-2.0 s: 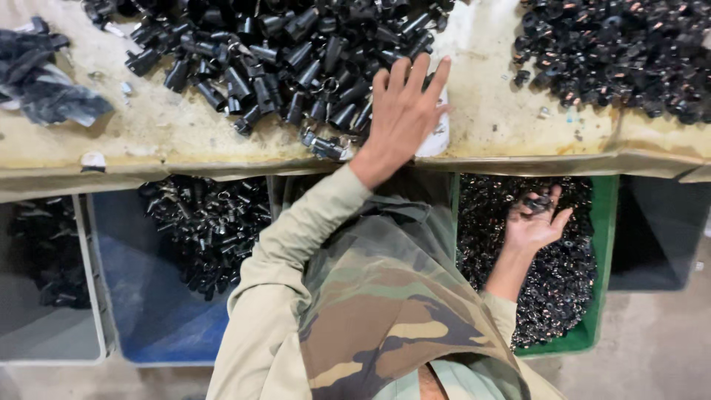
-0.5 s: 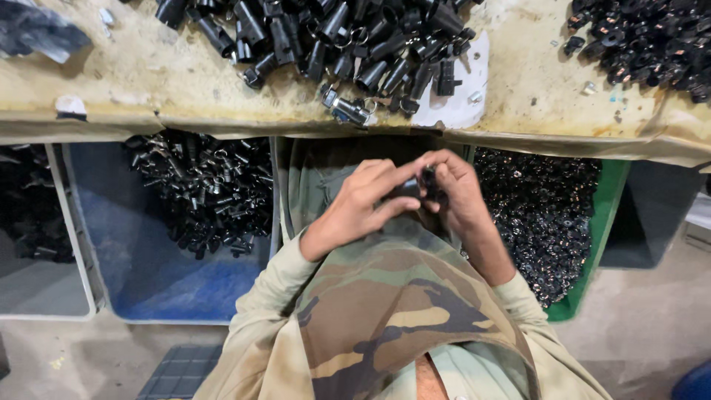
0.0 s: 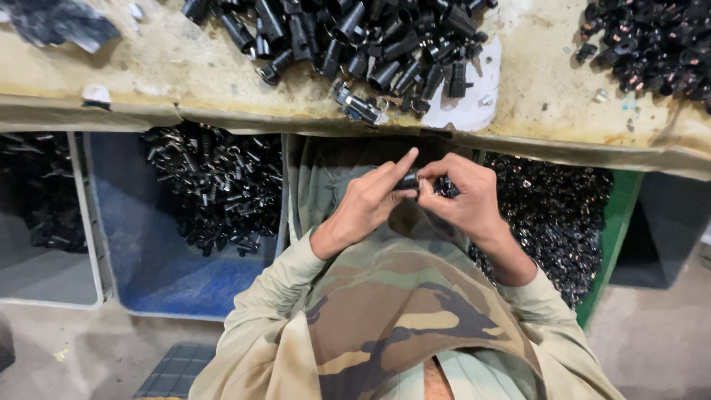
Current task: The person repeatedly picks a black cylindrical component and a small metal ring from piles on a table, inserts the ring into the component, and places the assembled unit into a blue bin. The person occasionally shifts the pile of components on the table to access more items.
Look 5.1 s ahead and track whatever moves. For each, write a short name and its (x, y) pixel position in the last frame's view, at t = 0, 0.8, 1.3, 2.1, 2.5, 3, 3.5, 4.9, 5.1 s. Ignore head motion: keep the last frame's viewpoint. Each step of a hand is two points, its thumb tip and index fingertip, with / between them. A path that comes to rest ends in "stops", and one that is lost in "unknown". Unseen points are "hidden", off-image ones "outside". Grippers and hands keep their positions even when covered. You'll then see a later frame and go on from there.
handful of small metal rings: (444, 187) (422, 189) (425, 194) (438, 188) (443, 166) (430, 171) (425, 187) (424, 188) (420, 193)
black cylindrical component: hidden hidden (356, 68) (354, 164) (404, 168) (396, 176) (269, 157) hidden hidden
left hand: (408, 198)/(414, 151) (360, 124)/(376, 92) (367, 75)/(354, 43) (374, 164)/(365, 143) (406, 181)/(411, 145) (398, 193)/(399, 155) (276, 144)/(259, 135) (389, 204)/(386, 165) (385, 211)/(383, 176)
right hand: (427, 182)/(429, 176) (422, 186)/(416, 171) (430, 185)/(420, 172) (442, 169)/(428, 165) (444, 150)/(434, 145) (415, 171)/(416, 163) (421, 157)/(398, 158) (402, 189)/(400, 182) (396, 192)/(394, 187)

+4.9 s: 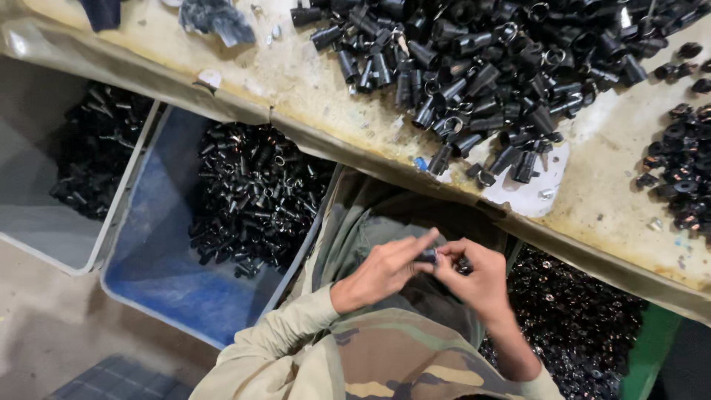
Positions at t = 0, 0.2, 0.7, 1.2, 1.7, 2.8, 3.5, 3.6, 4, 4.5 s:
handful of small metal rings: (460, 264) (452, 269) (439, 268) (439, 279) (448, 278) (456, 284) (444, 298) (467, 294) (449, 291) (452, 283)
black cylindrical component: (425, 257) (413, 267) hidden hidden hidden hidden hidden hidden hidden hidden
black cylindrical component: (347, 64) (347, 64) (347, 64) (387, 180) (417, 270) (423, 277) hidden hidden hidden hidden
black cylindrical component: (440, 160) (440, 160) (440, 160) (440, 160) (440, 160) (440, 160) (440, 170) (436, 159) (430, 261) (423, 272)
left hand: (422, 268)/(434, 229) (417, 274)/(427, 238) (369, 110)/(351, 86) (397, 176)/(382, 141) (408, 289)/(427, 257) (419, 292)/(438, 254) (437, 181)/(427, 158) (434, 167)/(425, 143) (429, 297)/(446, 254) (417, 290)/(432, 246)
right hand: (437, 258)/(437, 251) (428, 261)/(426, 256) (432, 272)/(430, 259) (436, 277)/(434, 273) (445, 274)/(444, 277) (436, 279)/(437, 272) (450, 278)/(441, 265) (467, 288)/(461, 274) (441, 289)/(445, 280) (431, 279)/(433, 271)

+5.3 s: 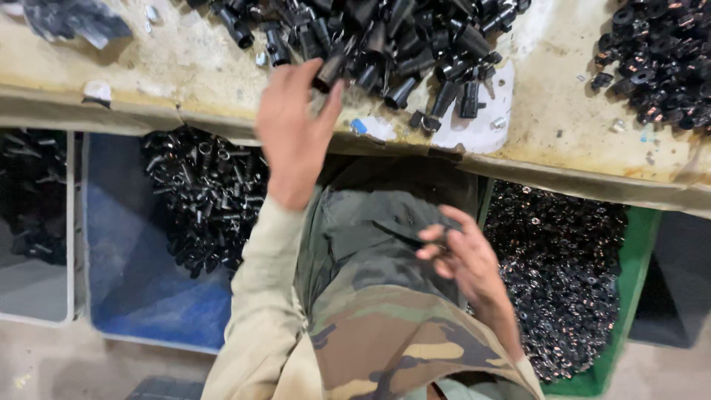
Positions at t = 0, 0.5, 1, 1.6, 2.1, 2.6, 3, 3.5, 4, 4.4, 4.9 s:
pile of black cylindrical components: (378, 39) (378, 39) (378, 39) (378, 39) (378, 39) (378, 39) (378, 39) (378, 39) (365, 37) (359, 35) (397, 30)
handful of small metal rings: (442, 239) (435, 218) (428, 236) (424, 226) (416, 233) (410, 214) hidden hidden hidden hidden hidden
black cylindrical component: (329, 73) (390, 219) (391, 235) hidden hidden hidden hidden hidden hidden hidden hidden
black cylindrical component: (310, 43) (310, 43) (310, 43) (310, 46) (369, 181) (388, 219) (391, 222) hidden hidden hidden hidden
left hand: (340, 83)/(318, 63) (395, 237)/(400, 184) (396, 247)/(400, 202) (327, 63)/(294, 40) (395, 195)/(390, 171) (393, 231)/(391, 185) (400, 236)/(397, 194) (260, 179)/(215, 167) unknown
right hand: (453, 233)/(440, 218) (421, 220)/(424, 211) (403, 232)/(402, 226) (425, 233)/(419, 215) (422, 235)/(422, 221) (410, 211)/(409, 205) (409, 221)/(408, 215) (505, 201)/(507, 201) (483, 179)/(519, 181) (500, 186)/(500, 178) (571, 207)/(562, 196)

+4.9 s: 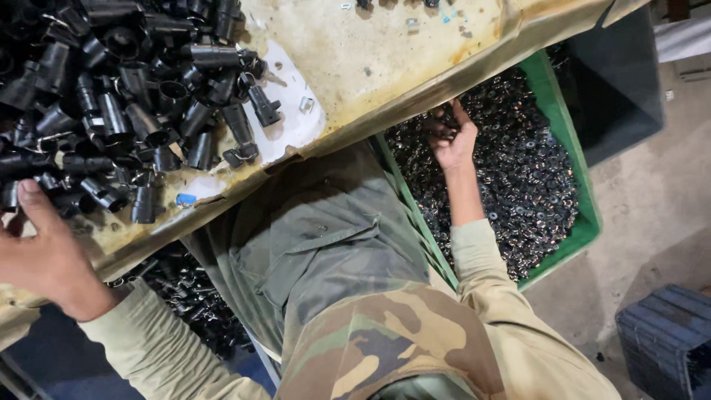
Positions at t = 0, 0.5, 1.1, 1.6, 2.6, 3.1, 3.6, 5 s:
pile of black cylindrical components: (106, 100) (77, 173) stops
handful of small metal rings: (444, 126) (393, 196) (361, 229) (349, 216) (344, 247) (366, 227) (364, 224) (360, 224)
black cylindrical component: hidden (44, 191) (185, 235) (312, 239) hidden hidden hidden hidden
black cylindrical component: hidden (146, 196) (146, 196) (146, 196) (146, 196) (126, 230) (294, 281) hidden
left hand: (28, 185)/(21, 195) (66, 195)/(31, 198) (194, 238)/(163, 214) (320, 253)/(292, 216) (179, 217)/(139, 223) (176, 222)/(122, 221) (317, 317)/(293, 281) (161, 199)/(104, 204)
right hand: (461, 95)/(446, 91) (394, 169)/(376, 164) (368, 213)/(348, 221) (330, 237)/(331, 219) (344, 255)/(336, 255) (366, 234)/(357, 225) (352, 241)/(353, 228) (360, 190)/(336, 208)

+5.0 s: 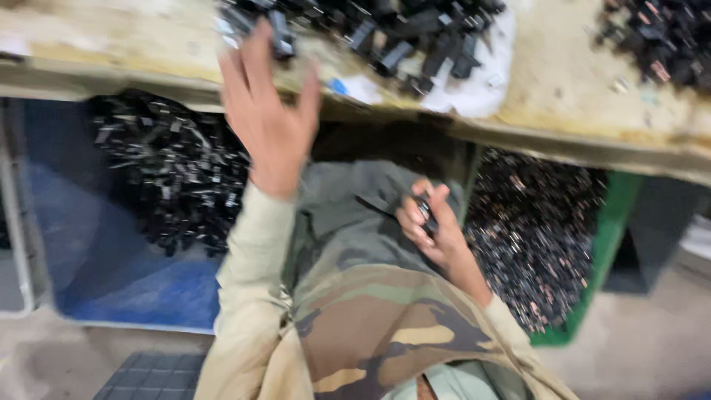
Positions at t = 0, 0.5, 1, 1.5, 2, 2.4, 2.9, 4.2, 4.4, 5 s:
handful of small metal rings: (425, 214) (544, 191) (410, 205) (415, 218) (422, 219) (422, 216) (431, 196) (426, 208) (406, 202) (413, 200)
black cylindrical component: (281, 39) (254, 33) (289, 152) (351, 164) (323, 172) (345, 174) (392, 192) hidden hidden hidden
black cylindrical component: hidden hidden (235, 21) (235, 21) (235, 21) (235, 21) (235, 21) outside (323, 169) (363, 195)
left hand: (310, 74)/(268, 41) (274, 38)/(237, 16) (299, 162)/(268, 147) (358, 191)/(330, 154) (345, 182)/(328, 156) (370, 190)/(353, 164) (393, 211)/(404, 166) outside (327, 164)/(334, 141) (371, 209)/(372, 163)
right hand: (446, 187)/(415, 187) (582, 148)/(553, 146) (411, 190)/(405, 179) (417, 200)/(403, 190) (430, 203)/(415, 186) (442, 196)/(418, 186) (408, 194)/(413, 186) (436, 199)/(419, 187) (411, 203)/(403, 191) (384, 202)/(382, 186)

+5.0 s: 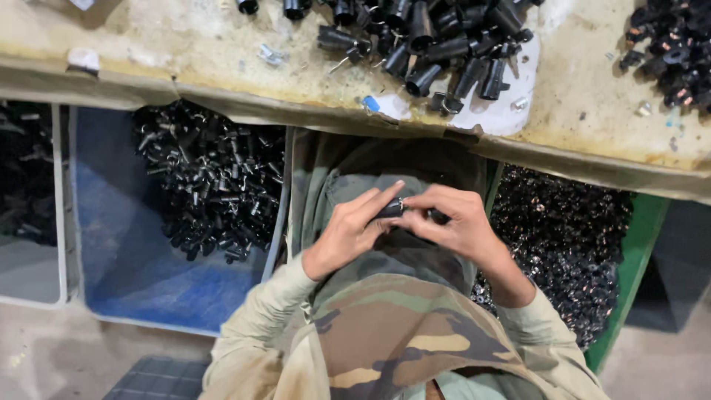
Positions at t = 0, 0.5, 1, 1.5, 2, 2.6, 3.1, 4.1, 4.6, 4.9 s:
handful of small metal rings: (437, 216) (449, 212) (434, 215) (429, 210) (412, 212) (419, 209) (420, 223) (436, 220) (438, 230) (441, 218)
black cylindrical component: (389, 208) (402, 208) (398, 205) (391, 209) (373, 206) hidden hidden hidden hidden hidden
black cylindrical component: (340, 40) (340, 40) (340, 40) (340, 40) (340, 40) (340, 40) (338, 49) (398, 213) hidden hidden
left hand: (395, 222)/(399, 178) (410, 226)/(415, 187) (396, 222)/(409, 184) (395, 223)/(402, 187) (380, 209)/(376, 198) (316, 85)/(312, 50) (325, 69)/(317, 40) (395, 231)/(406, 186) (290, 160)/(279, 151) (269, 12)/outside
right hand: (407, 216)/(407, 200) (426, 210)/(425, 201) (414, 208)/(418, 200) (409, 209)/(411, 201) (403, 193)/(395, 189) (427, 211)/(419, 195) (424, 230)/(422, 219) (416, 215)/(417, 207) (437, 215)/(426, 204) (435, 220)/(426, 215)

